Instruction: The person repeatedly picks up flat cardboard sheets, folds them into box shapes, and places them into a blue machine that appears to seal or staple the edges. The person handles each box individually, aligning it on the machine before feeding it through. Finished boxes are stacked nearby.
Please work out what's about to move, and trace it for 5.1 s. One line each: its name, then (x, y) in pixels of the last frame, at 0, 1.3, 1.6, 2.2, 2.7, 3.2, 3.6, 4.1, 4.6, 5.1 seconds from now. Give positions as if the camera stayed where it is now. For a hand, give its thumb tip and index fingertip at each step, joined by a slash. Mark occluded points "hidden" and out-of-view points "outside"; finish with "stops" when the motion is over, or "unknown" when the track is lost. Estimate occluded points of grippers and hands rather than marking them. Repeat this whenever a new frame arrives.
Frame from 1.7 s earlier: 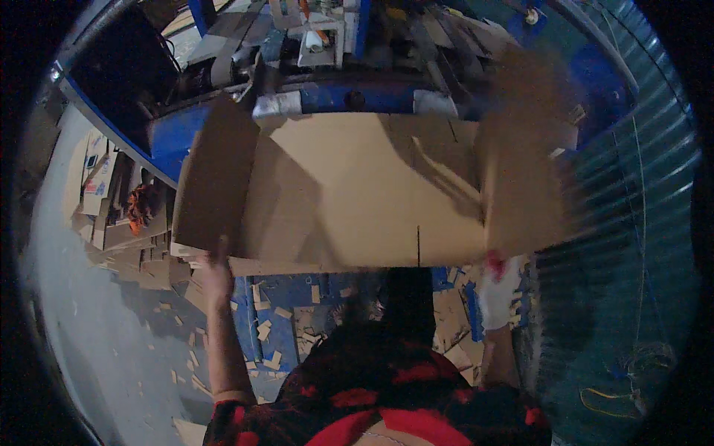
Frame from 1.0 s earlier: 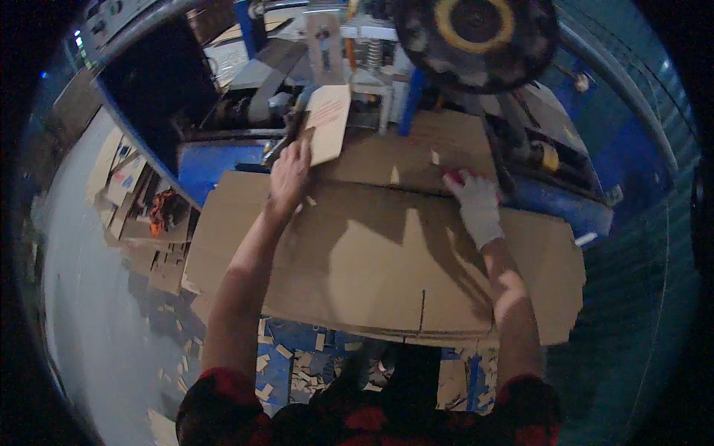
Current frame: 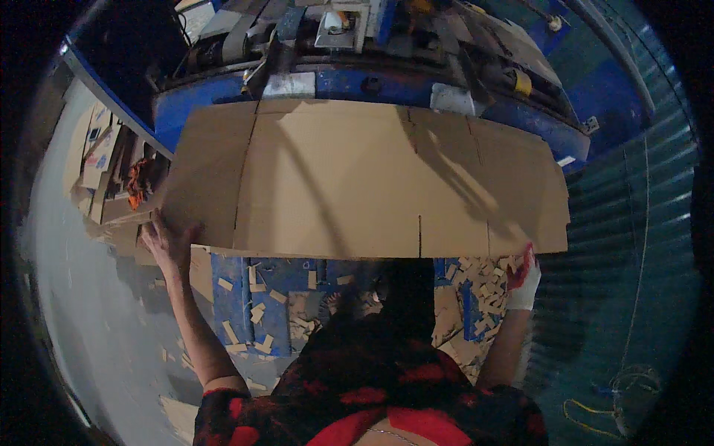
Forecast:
brown cardboard box blank: (368, 181) (360, 60) (297, 9) hidden hidden hidden hidden hidden hidden hidden
brown cardboard box blank: hidden (348, 169) (348, 169) (366, 180) (378, 180) (371, 107) (368, 51) hidden hidden hidden
brown cardboard box blank: hidden hidden hidden hidden hidden (362, 179) (362, 179) (340, 180) (350, 190) (347, 183)
left hand: (191, 224)/(157, 207) (294, 70)/(297, 48) (285, 105)/(280, 83) (193, 223)/(168, 208) (227, 218)/(218, 198) (282, 144)/(275, 106) (297, 61)/(296, 44) (203, 212)/(181, 201) (214, 239)/(186, 231) (238, 229)/(217, 202)
right hand: (527, 249)/(533, 247) (444, 95)/(432, 77) (465, 101)/(465, 83) (527, 247)/(544, 242) (495, 254)/(523, 235) (447, 168)/(428, 152) (446, 83)/(432, 62) (490, 216)/(496, 190) (532, 249)/(524, 242) (467, 258)/(464, 238)

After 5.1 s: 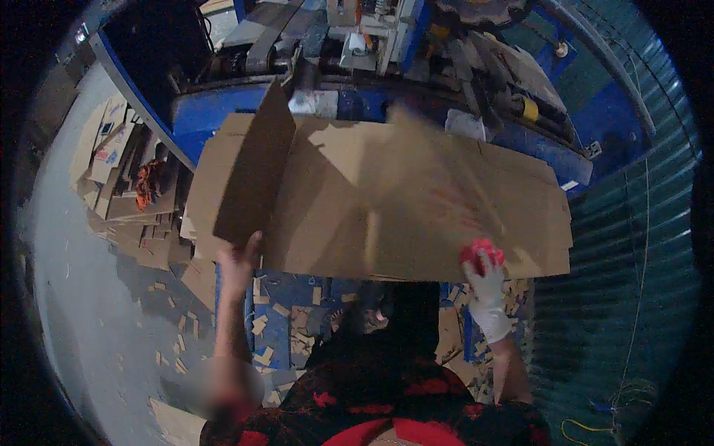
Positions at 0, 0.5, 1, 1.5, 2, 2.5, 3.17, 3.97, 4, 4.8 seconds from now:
brown cardboard box blank: (366, 201) (376, 123) (325, 35) hidden hidden hidden hidden hidden hidden hidden
brown cardboard box blank: hidden (364, 209) (364, 209) (349, 234) (365, 203) (380, 149) (329, 43) hidden hidden hidden
left hand: (256, 237)/(237, 208) (313, 152)/(316, 120) (319, 103)/(322, 79) (226, 263)/(197, 251) (249, 258)/(223, 226) (299, 193)/(306, 155) (330, 79)/(332, 56) (363, 132)/(358, 138) (364, 134)/(359, 139) (364, 144)/(358, 148)
right hand: (475, 278)/(473, 257) (466, 180)/(448, 164) (471, 119)/(464, 96) (527, 275)/(548, 258) (545, 274)/(582, 266) (448, 208)/(447, 193) (455, 103)/(446, 82) (378, 212)/(371, 187) (378, 212)/(371, 188) (403, 222)/(409, 214)

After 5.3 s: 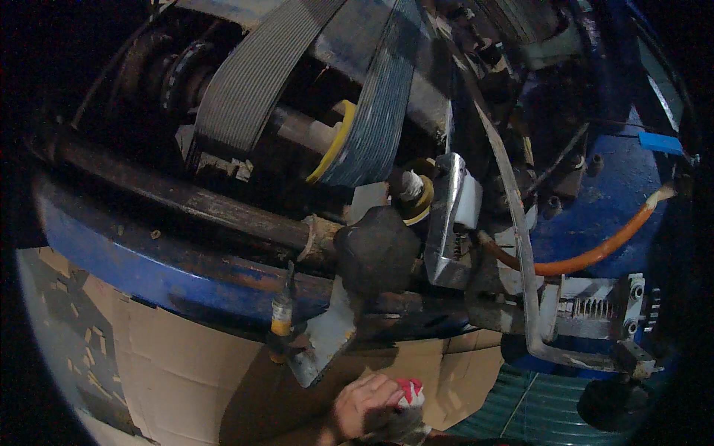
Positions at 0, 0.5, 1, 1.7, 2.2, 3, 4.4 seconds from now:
brown cardboard box blank: (312, 399) (312, 399) (312, 399) (312, 399) (312, 399) (345, 408) (397, 423)
left hand: (394, 398)/(391, 397) (394, 412)/(398, 392) (405, 400)/(394, 394) (403, 395)/(389, 387) (388, 369)/(379, 362) outside/(146, 441) outside
right hand: (378, 402)/(383, 383) (370, 413)/(379, 392) (367, 405)/(382, 385) (373, 410)/(383, 385) (369, 397)/(391, 371) (459, 402)/(471, 398) (461, 419)/(465, 411)

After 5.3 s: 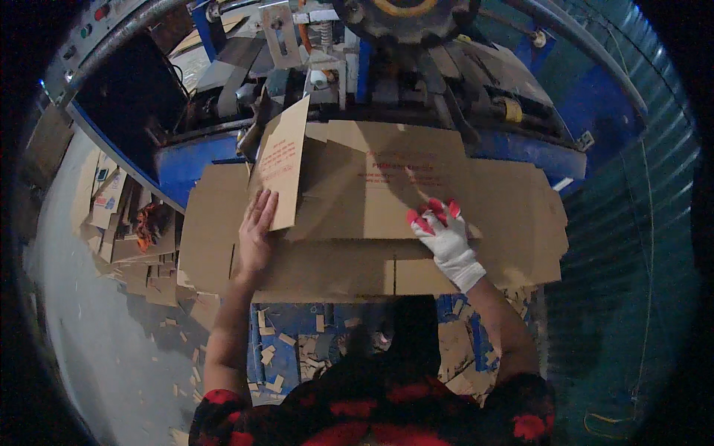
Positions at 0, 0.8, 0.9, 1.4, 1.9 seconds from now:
brown cardboard box blank: (368, 254) (368, 254) (368, 254) (375, 232) (375, 237)
left hand: (275, 223)/(274, 193) (233, 214)/(227, 197) (202, 248)/(187, 235) (196, 267)/(178, 253) (173, 267)/(149, 259)
right hand: (430, 229)/(414, 217) (475, 187)/(483, 166) (507, 213)/(523, 196) (546, 213)/(559, 210) (568, 253)/(580, 253)

